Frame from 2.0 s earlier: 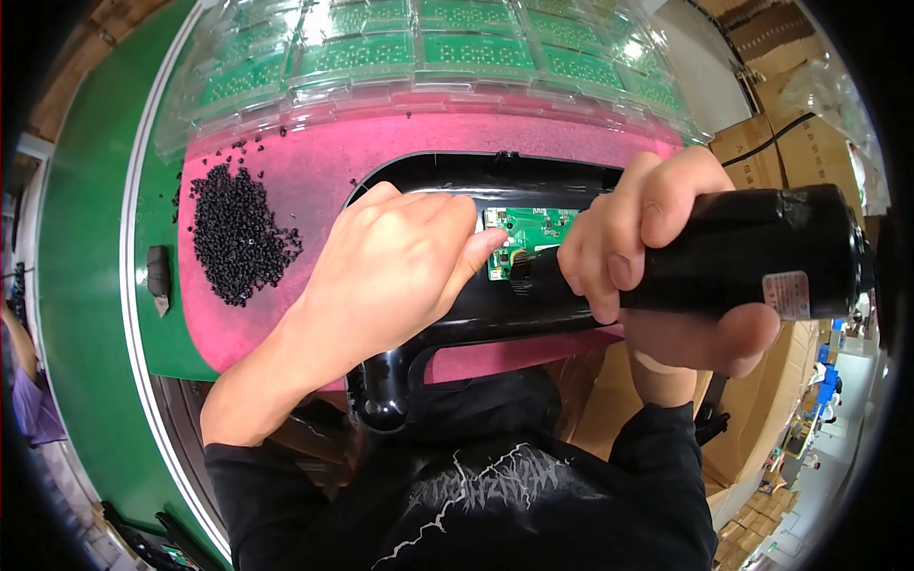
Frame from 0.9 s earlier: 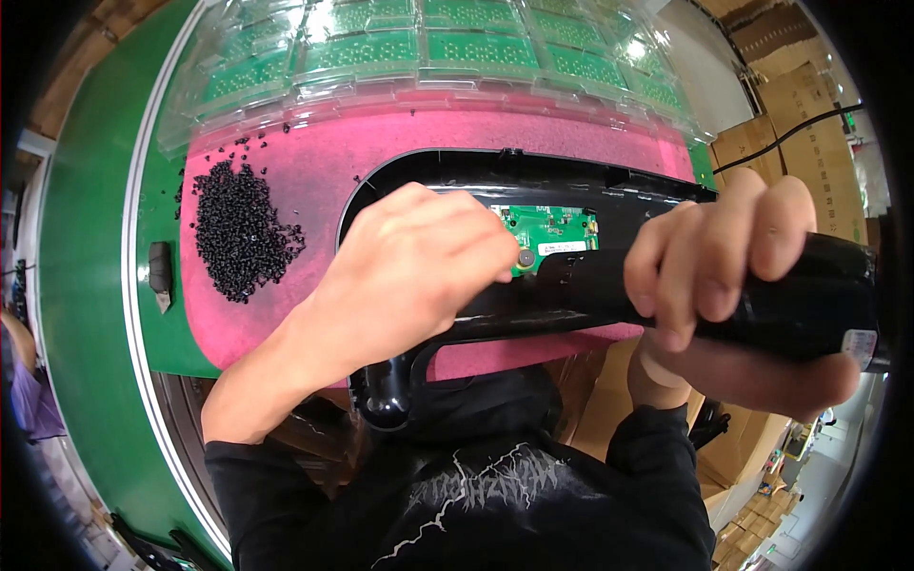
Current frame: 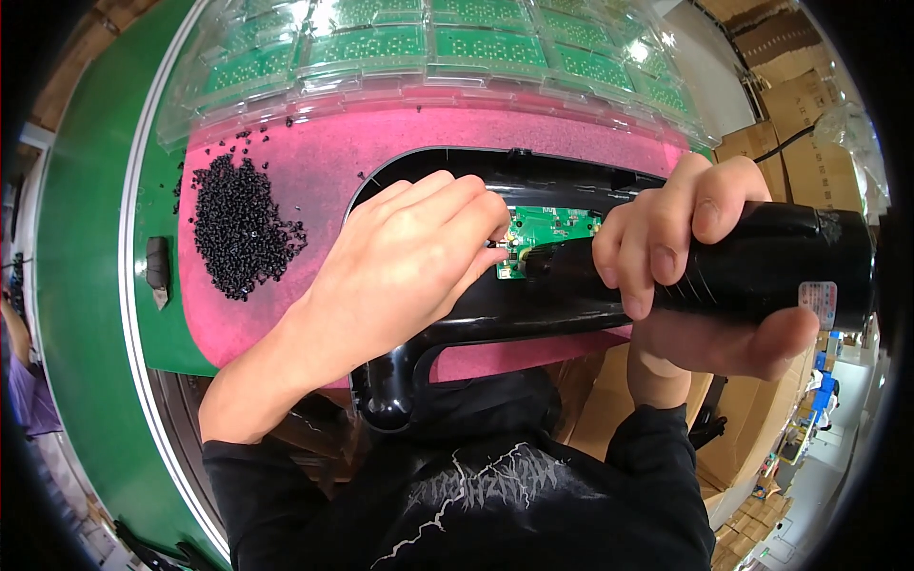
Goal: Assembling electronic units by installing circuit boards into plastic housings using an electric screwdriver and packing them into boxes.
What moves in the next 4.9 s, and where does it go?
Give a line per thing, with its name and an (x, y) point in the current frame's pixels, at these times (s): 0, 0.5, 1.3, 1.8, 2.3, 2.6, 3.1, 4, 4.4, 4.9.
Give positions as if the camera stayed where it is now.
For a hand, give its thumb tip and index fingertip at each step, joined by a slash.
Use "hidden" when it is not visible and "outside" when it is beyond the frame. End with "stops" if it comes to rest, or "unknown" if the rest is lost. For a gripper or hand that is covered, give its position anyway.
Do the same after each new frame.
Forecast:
black electric screwdriver: (707, 264) (708, 282) (720, 307) (755, 285) (748, 281) (751, 265) (693, 182) (669, 164) stops
black plastic housing with circuit board: (521, 278) (521, 278) (521, 278) (576, 261) (574, 258) (571, 256) (553, 314) (40, 277) (58, 306) (47, 386)
black plastic housing: hidden hidden hidden hidden hidden hidden hidden (675, 399) (687, 395) (703, 375)
left hand: (488, 254)/(484, 229) (485, 254)/(484, 237) (503, 287)/(506, 261) (440, 210)/(413, 170) (398, 169)/(410, 136) (427, 184)/(450, 134) (461, 255)/(447, 234) (69, 352)/(69, 324) (55, 363)/(61, 348) (63, 242)/(32, 222)
right hand: (818, 375)/(709, 215) (767, 454)/(679, 251) (810, 433)/(809, 304) (832, 365)/(781, 248) (827, 341)/(760, 243) (816, 345)/(739, 224) (762, 162)/(738, 154) (702, 350)/(711, 361) (678, 352)/(693, 380) (711, 372)/(705, 374)

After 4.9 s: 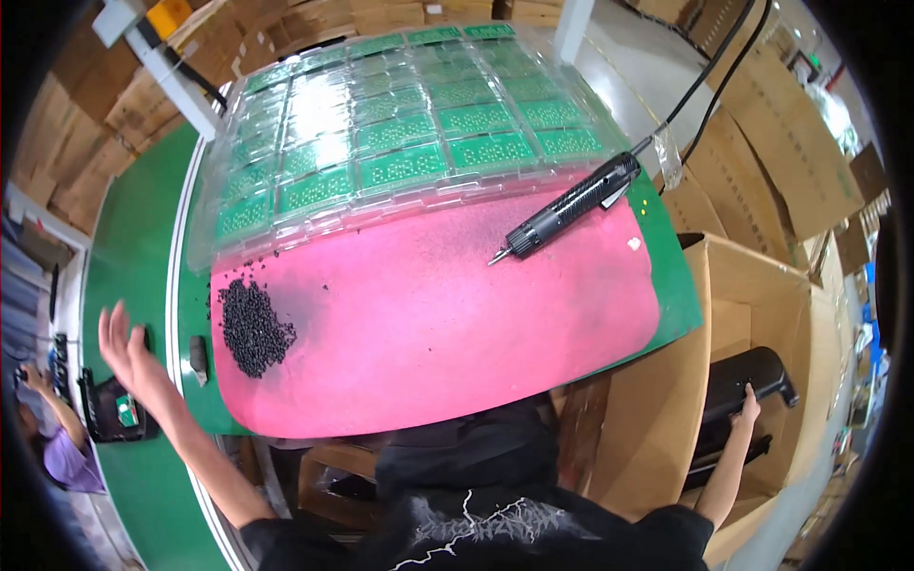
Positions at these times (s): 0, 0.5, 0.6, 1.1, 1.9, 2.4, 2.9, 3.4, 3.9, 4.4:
black plastic housing: (740, 385) (765, 282) (771, 284) (600, 297) (451, 343) (463, 337) stops
green circuit board: hidden (357, 46) (357, 46) (357, 46) (361, 47) (332, 25) (359, 283) (447, 385) (461, 348) (455, 327)
left hand: (132, 331)/(105, 314) (403, 251)/(408, 204) (402, 238)/(409, 202) (383, 243)/(387, 218) (412, 303)/(397, 300) (403, 280)/(379, 249) (406, 328)/(435, 288) (425, 410)/(448, 376) (421, 397)/(431, 327) (417, 374)/(419, 311)
right hand: (745, 379)/(742, 383) (761, 310)/(777, 298) (770, 311)/(786, 300) (629, 360)/(623, 347) (395, 70)/(391, 50) (383, 68)/(372, 26) (497, 335)/(485, 219) (533, 373)/(521, 367) (529, 385)/(516, 316) (515, 347)/(503, 287)

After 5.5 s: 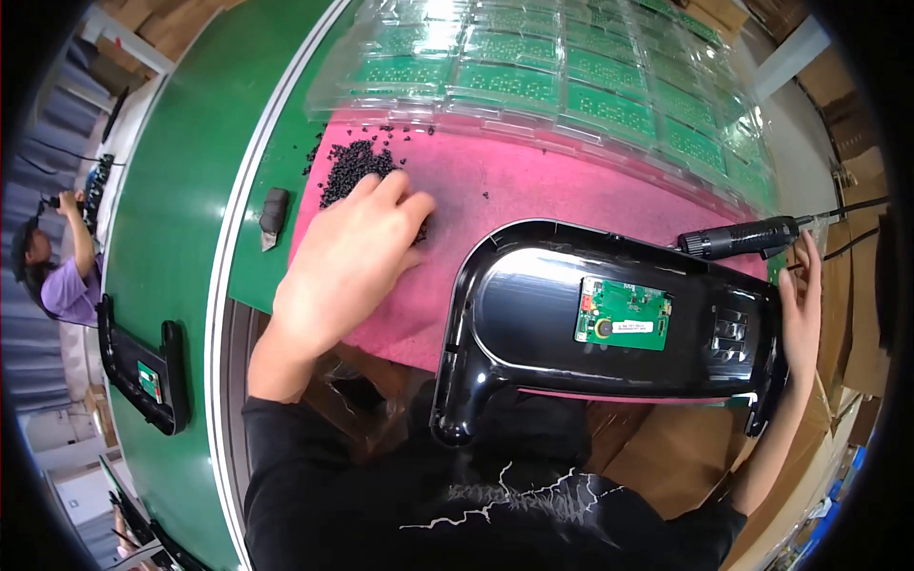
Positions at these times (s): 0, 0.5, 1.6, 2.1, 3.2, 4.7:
black electric screwdriver: (737, 238) (737, 198) (790, 325) (715, 304) (799, 334) (800, 308)
black plastic housing: (607, 321) (603, 343) stops
left hand: (434, 224)/(440, 199) (419, 202)/(430, 190) (627, 270)/(638, 266) (615, 204)/(597, 210) (597, 296)/(615, 283) (573, 326)/(592, 315)
right hand: (782, 276)/(799, 236) (774, 181)/(754, 166) unknown

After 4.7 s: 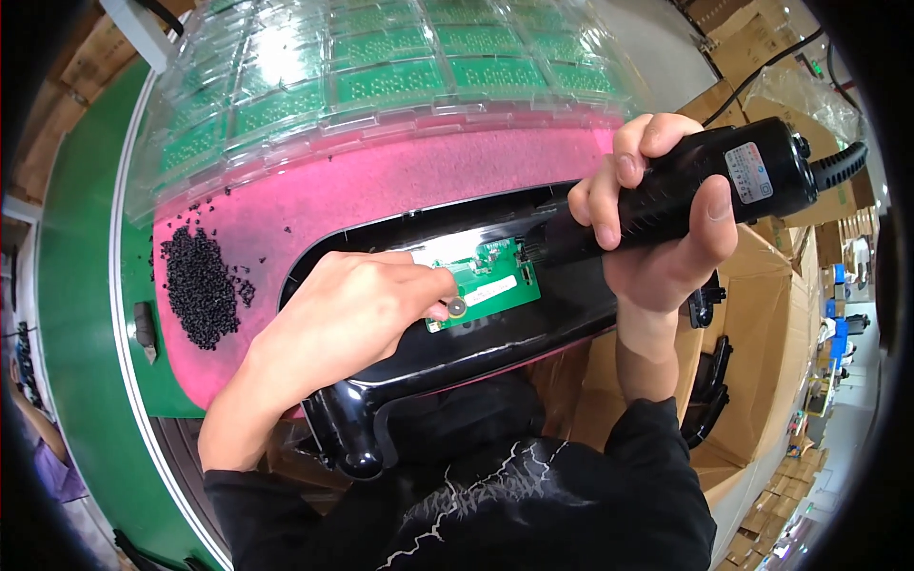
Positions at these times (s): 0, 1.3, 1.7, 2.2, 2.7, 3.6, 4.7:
black electric screwdriver: (671, 193) (677, 316) (668, 321) (621, 241) (558, 210) (636, 226) (622, 305)
left hand: (427, 311)/(440, 292) (454, 283)/(460, 273) (463, 293)/(463, 281) (408, 230)/(398, 221) (398, 213)/(379, 209) (419, 264)/(410, 247) (413, 217)/(408, 212)
right hand: (735, 190)/(647, 136) (821, 431)/(831, 310) (808, 452)/(823, 332) (786, 325)/(650, 174) (613, 262)/(487, 168) (809, 270)/(648, 132) (745, 410)/(614, 261)

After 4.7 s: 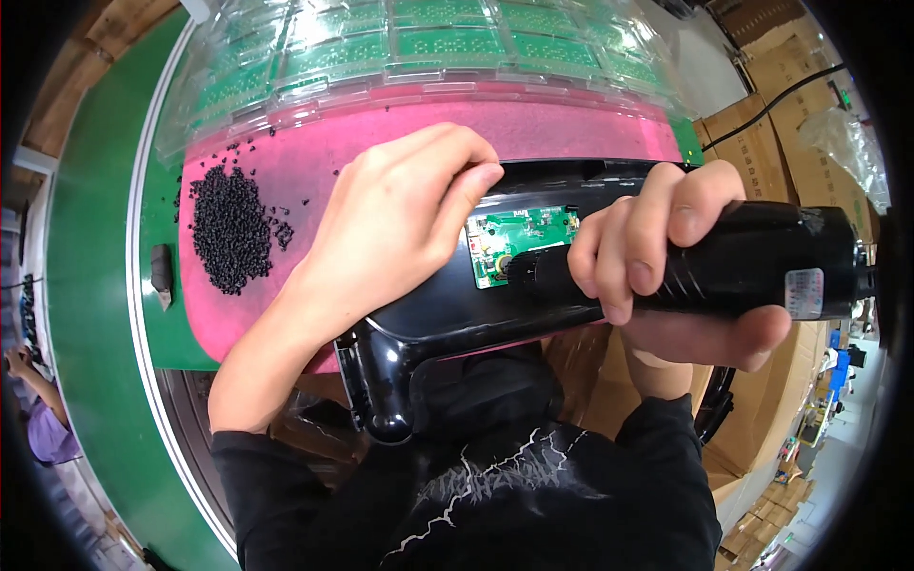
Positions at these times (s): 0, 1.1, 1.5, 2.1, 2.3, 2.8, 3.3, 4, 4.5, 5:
black electric screwdriver: (700, 264) (707, 270) (739, 276) (750, 237) (744, 225) (724, 238) (717, 221) (609, 129) stops
black plastic housing: (514, 278) (514, 278) (514, 278) (514, 278) (514, 278) (514, 278) (514, 278) (541, 266) hidden (51, 307)
green circuit board: (520, 240) (520, 240) (520, 240) (520, 240) (520, 240) (520, 240) (520, 240) (505, 266) (133, 249) hidden
left hand: (483, 171)/(478, 165) (489, 242)/(488, 224) (512, 257)/(516, 234) (486, 287)/(513, 211) (476, 292)/(506, 218) (482, 293)/(507, 225) (492, 284)/(507, 222) (425, 211)/(419, 197) (78, 339)/(83, 321) (66, 369)/(61, 347)
right hand: (795, 371)/(694, 224) (802, 410)/(733, 227) (848, 401)/(824, 239) (832, 289)/(742, 193) (809, 262)/(716, 182) (706, 276)/(677, 189) (750, 270)/(676, 185) (781, 206)/(790, 173) unknown

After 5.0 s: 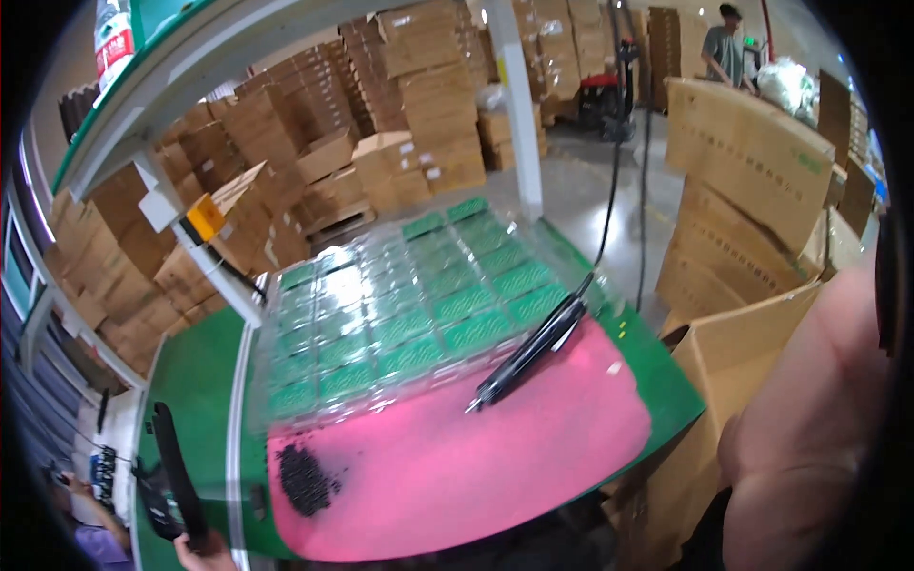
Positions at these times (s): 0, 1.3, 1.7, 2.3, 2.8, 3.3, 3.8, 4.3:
black plastic housing: (169, 485) hidden hidden (183, 529) stops
black plastic housing: (677, 337) (677, 337) (771, 474) (795, 391) (522, 481) (467, 472) (475, 474) (479, 480)
green circuit board: (423, 226) (423, 226) (423, 226) (423, 226) (423, 226) (423, 226) (415, 223) (361, 414)
left hand: (175, 524)/(173, 511) (269, 480)/(260, 461) (303, 487)/(307, 473) (367, 474)/(375, 467) (421, 458)/(415, 416) (404, 455)/(395, 449) (404, 456)/(394, 449) (384, 454)/(395, 411)
right hand: (662, 363)/(760, 244) (784, 353)/(807, 322) (741, 449)/(761, 447) (795, 376)/(799, 372) (644, 489)/(645, 482) (449, 263)/(447, 245) (445, 247)/(434, 227) (445, 468)/(414, 413)

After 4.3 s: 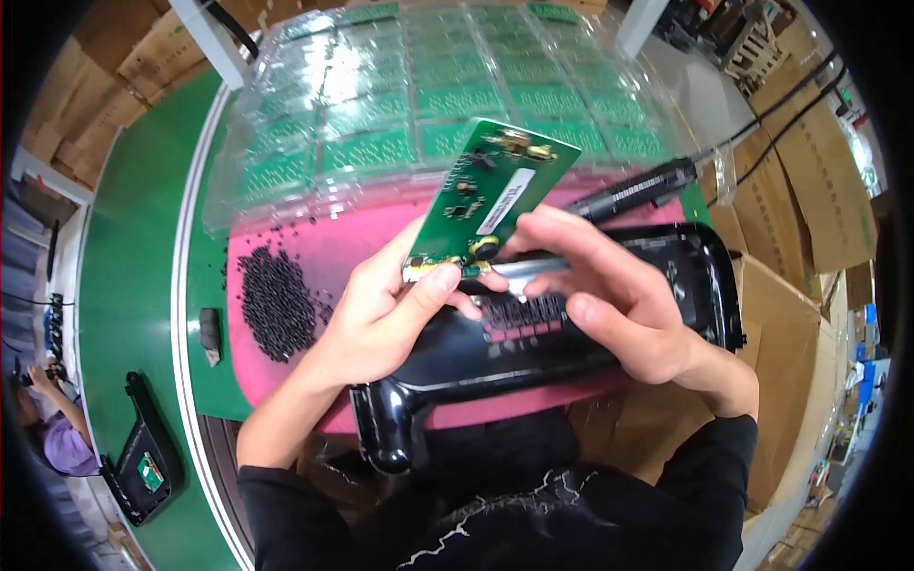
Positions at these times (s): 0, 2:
green circuit board: (488, 197) (531, 295)
left hand: (459, 273)/(469, 202) (460, 353)/(472, 284)
right hand: (569, 317)/(533, 215) (564, 336)/(561, 270)

